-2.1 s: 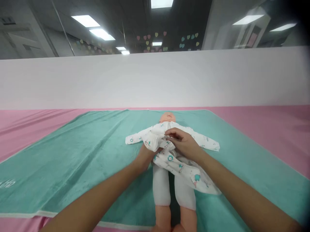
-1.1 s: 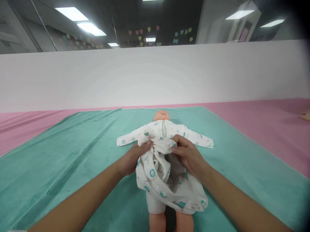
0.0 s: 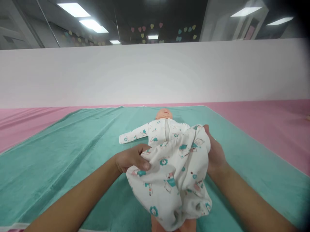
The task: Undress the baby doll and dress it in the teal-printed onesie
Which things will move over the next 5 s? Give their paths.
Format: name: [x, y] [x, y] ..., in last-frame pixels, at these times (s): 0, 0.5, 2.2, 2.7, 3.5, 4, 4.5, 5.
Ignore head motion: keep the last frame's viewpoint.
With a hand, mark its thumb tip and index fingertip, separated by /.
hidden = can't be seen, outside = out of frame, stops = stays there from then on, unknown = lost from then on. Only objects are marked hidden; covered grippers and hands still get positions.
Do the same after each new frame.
white baby pants with teal print: [172, 176] [163, 174] [154, 186] [155, 182] [157, 181] [160, 184] [162, 175] [153, 178]
left hand: [148, 164]/[154, 165] [140, 123]/[149, 124] [160, 169]/[169, 149] [156, 141]/[157, 137] [164, 161]/[170, 149] [165, 154]/[169, 148] [168, 169]/[175, 150] [161, 147]/[165, 140]
right hand: [204, 126]/[186, 131] [178, 180]/[170, 176] [167, 157]/[161, 151] [178, 169]/[163, 155] [176, 143]/[163, 143] [173, 166]/[159, 154] [171, 148]/[162, 141] [177, 175]/[159, 154]

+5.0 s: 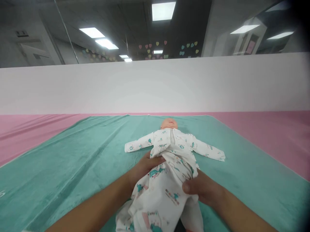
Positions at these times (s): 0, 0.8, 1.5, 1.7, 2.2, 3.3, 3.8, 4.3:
white baby pants with teal print: [160, 190] [163, 188] [163, 178] [164, 181] [169, 179] outside outside outside
left hand: [168, 158]/[171, 151] [164, 149]/[166, 145] [166, 155]/[169, 147] [171, 160]/[172, 153] [175, 187]/[179, 171] outside/[197, 208] outside outside
right hand: [185, 188]/[166, 165] [178, 200]/[161, 171] [180, 188]/[164, 167] [176, 196]/[163, 170] [181, 161]/[171, 151] outside/[183, 202] outside outside

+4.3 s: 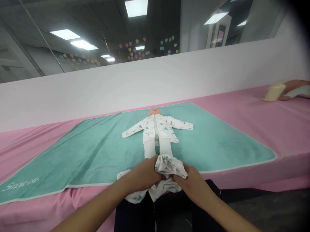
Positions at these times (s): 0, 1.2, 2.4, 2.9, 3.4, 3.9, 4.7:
white baby pants with teal print: [164, 175] [158, 153] [153, 161] [152, 157] [148, 152] [151, 150] [152, 150]
left hand: [165, 176]/[169, 169] [152, 138]/[159, 140] [166, 133]/[155, 137] [152, 144]/[153, 145] [143, 130]/[149, 134] [141, 134]/[147, 139] [144, 144]/[149, 144]
right hand: [174, 173]/[169, 169] [179, 139]/[176, 142] [169, 135]/[168, 141] [151, 130]/[154, 132] [147, 138]/[144, 140] [149, 144]/[144, 146] [149, 139]/[145, 142]

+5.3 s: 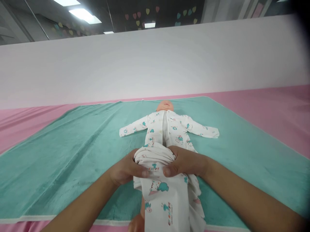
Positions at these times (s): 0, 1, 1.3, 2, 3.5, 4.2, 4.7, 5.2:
left hand: [148, 176]/[163, 158] [157, 161]/[158, 154] [149, 151]/[146, 147] [157, 166]/[158, 152] [155, 166]/[159, 156] [153, 167]/[159, 151] [155, 175]/[161, 150] [155, 163]/[158, 148]
right hand: [163, 176]/[151, 167] [161, 148]/[151, 148] [158, 171]/[151, 163] [164, 150]/[152, 148] [160, 169]/[152, 159] [157, 177]/[145, 161] [158, 168]/[147, 155] [158, 173]/[148, 158]

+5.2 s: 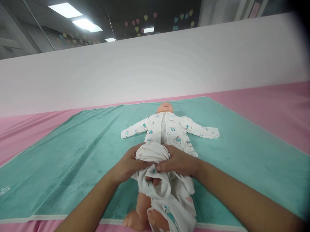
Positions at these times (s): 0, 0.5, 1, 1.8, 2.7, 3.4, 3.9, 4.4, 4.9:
left hand: [154, 163]/[157, 149] [153, 162]/[154, 152] [153, 164]/[154, 153] [153, 163]/[153, 153] [150, 163]/[151, 153] [152, 164]/[154, 153] stops
right hand: [156, 172]/[147, 159] [154, 180]/[149, 168] [156, 174]/[146, 164] [158, 186]/[145, 163] [155, 172]/[148, 162] [157, 184]/[149, 167] [154, 178]/[151, 172] stops

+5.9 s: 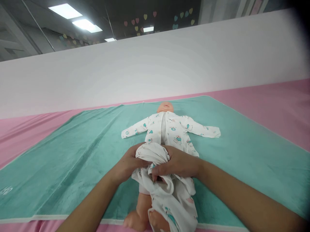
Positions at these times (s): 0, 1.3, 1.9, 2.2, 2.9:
right hand: [155, 175]/[153, 174] [154, 175]/[152, 173] [154, 175]/[152, 172] [154, 175]/[151, 171] [153, 172]/[151, 166]

